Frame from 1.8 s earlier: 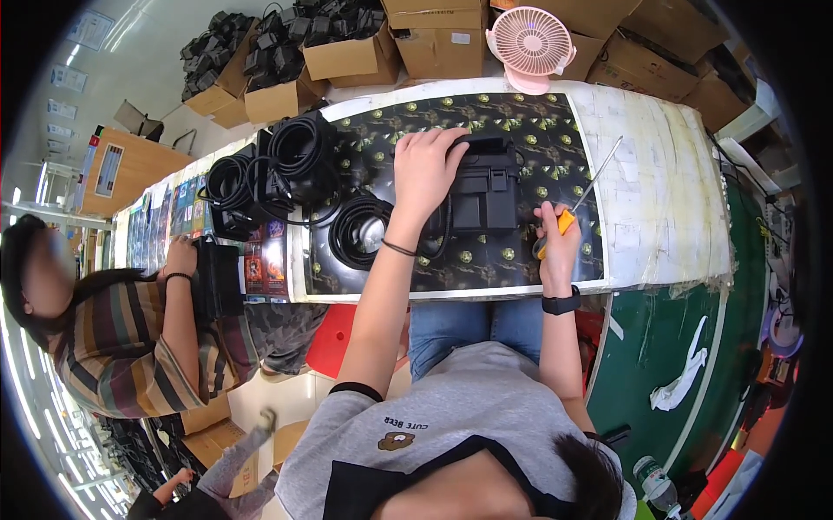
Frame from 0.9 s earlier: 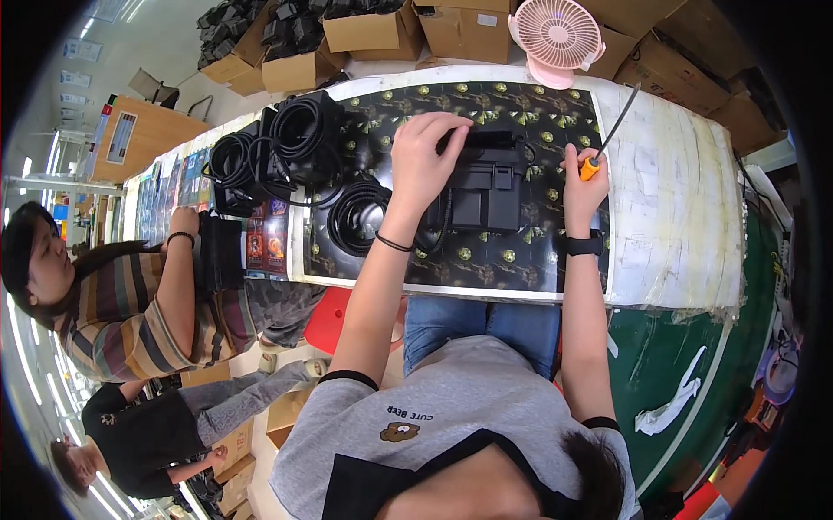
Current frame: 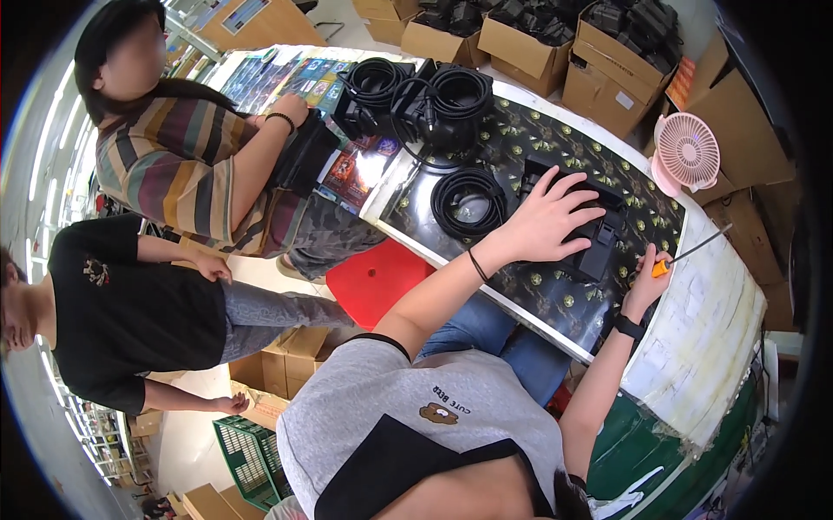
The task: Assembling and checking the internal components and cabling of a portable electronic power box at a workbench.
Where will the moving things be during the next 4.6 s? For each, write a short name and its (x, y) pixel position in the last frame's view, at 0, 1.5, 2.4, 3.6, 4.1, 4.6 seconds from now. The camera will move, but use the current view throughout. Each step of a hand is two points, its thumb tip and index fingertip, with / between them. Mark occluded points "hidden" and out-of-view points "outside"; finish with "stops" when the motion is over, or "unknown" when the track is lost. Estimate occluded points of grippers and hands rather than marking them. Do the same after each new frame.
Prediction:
black power box with solar panel lid: (575, 226) (575, 213) (563, 243) stops
left hand: (585, 241)/(600, 210) (624, 227)/(621, 204) (571, 297)/(588, 291) (563, 304)/(570, 300) stops

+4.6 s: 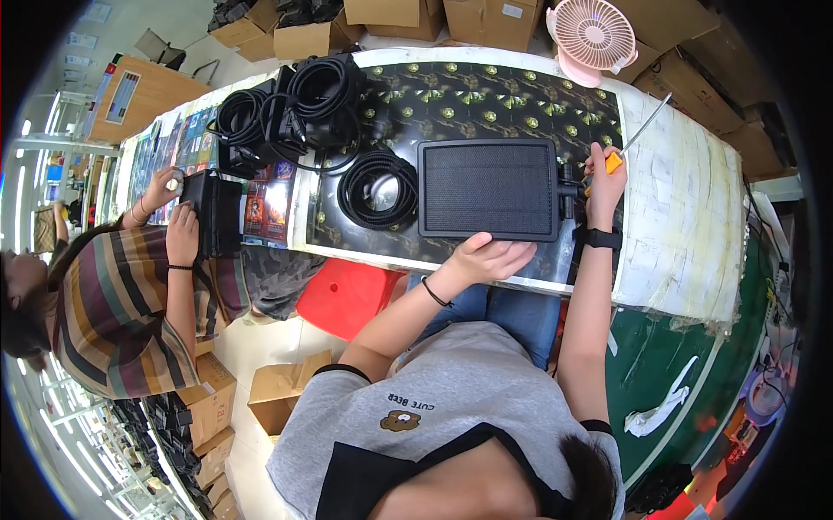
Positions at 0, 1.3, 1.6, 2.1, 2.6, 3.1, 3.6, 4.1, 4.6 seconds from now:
black power box with solar panel lid: (320, 104) (320, 104) (320, 104) (320, 104) (322, 106) (374, 75) (381, 75) (387, 78) (387, 78)
coiled black cable: (320, 86) (320, 86) (320, 86) (320, 86) (320, 86) (415, 116) (407, 113) stops
left hand: (521, 248)/(528, 242) (523, 250)/(530, 247) (399, 201)/(394, 206) (282, 108)/(264, 119) (320, 104)/(289, 111) (428, 129)/(422, 112) (437, 138)/(426, 121) (431, 145)/(433, 132) (434, 148)/(438, 138)

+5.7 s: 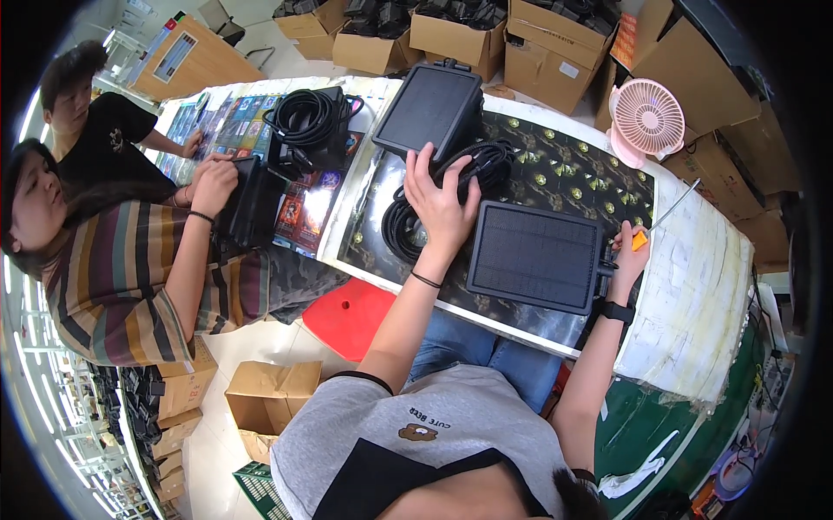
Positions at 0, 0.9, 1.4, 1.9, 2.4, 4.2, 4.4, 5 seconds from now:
orange-handled screwdriver: (656, 224) (658, 221) (658, 221) (658, 220) (658, 220) (657, 222) (655, 219) (634, 222)
left hand: (472, 180)/(466, 159) (496, 203)/(496, 193) (499, 206)/(499, 197) (498, 206)/(499, 196) (498, 206)/(499, 196) (499, 206)/(500, 197) (495, 206)/(496, 196) (482, 203)/(488, 191)

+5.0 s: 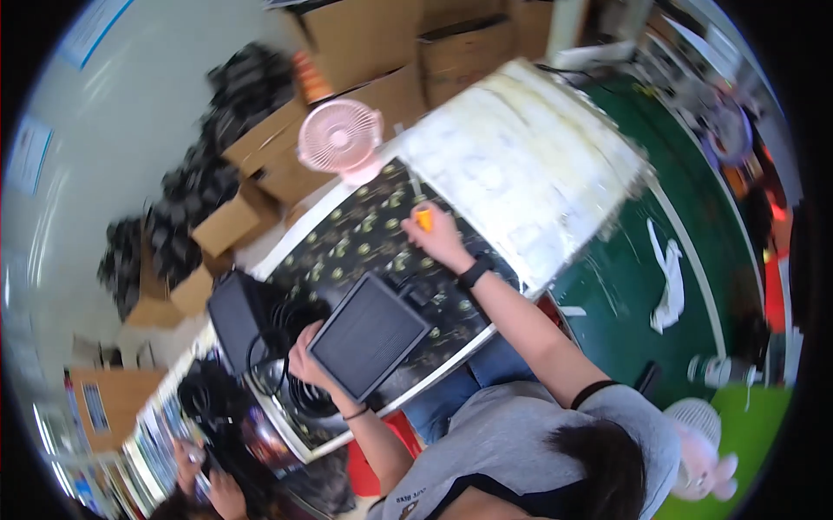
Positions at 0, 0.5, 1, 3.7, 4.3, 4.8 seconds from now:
orange-handled screwdriver: (420, 201) (432, 197) (432, 183) (433, 174) stops
right hand: (404, 221)/(413, 219) (410, 216)/(420, 213) (414, 212)/(426, 211) (415, 206)/(428, 205) stops

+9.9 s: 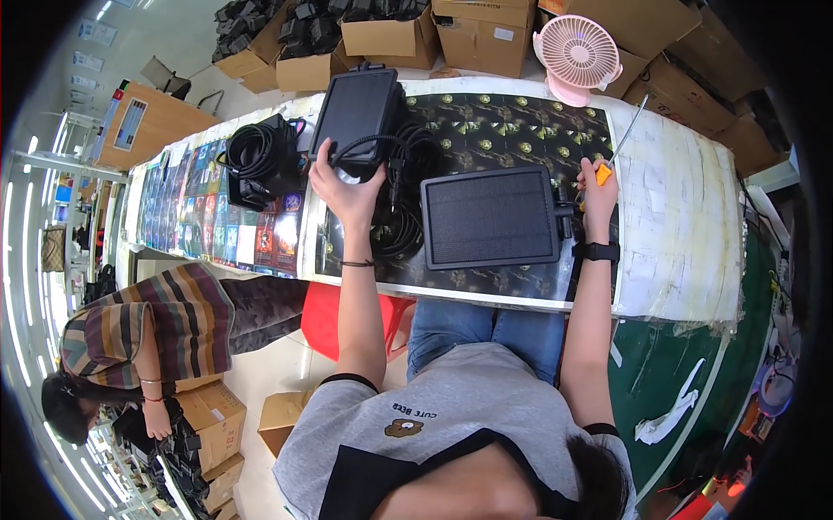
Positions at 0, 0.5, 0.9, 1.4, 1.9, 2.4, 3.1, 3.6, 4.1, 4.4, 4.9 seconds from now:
black power box with solar panel lid: (489, 217) (489, 217) (489, 217) (489, 217) (489, 217) (489, 217) (489, 217) (486, 220) (490, 218) (505, 188) (512, 197)
black power box with solar panel lid: (357, 120) (303, 147) stops
coiled black cable: (410, 151) (410, 151) (410, 151) (388, 169) (263, 150) (271, 158) stops
coiled black cable: (387, 225) (387, 225) (387, 225) (387, 225) (387, 225) (387, 225) (379, 243) (368, 284) (450, 280) (446, 202) (464, 223)
left hand: (379, 164)/(329, 140) (325, 190)/(275, 180) (392, 214)/(388, 183) (387, 188)/(395, 169) (223, 159)/(240, 150) (417, 240)/(398, 197) (366, 225)/(354, 207) (361, 288)/(373, 272) (446, 282)/(475, 276) (457, 181)/(478, 143) (477, 207)/(494, 174)

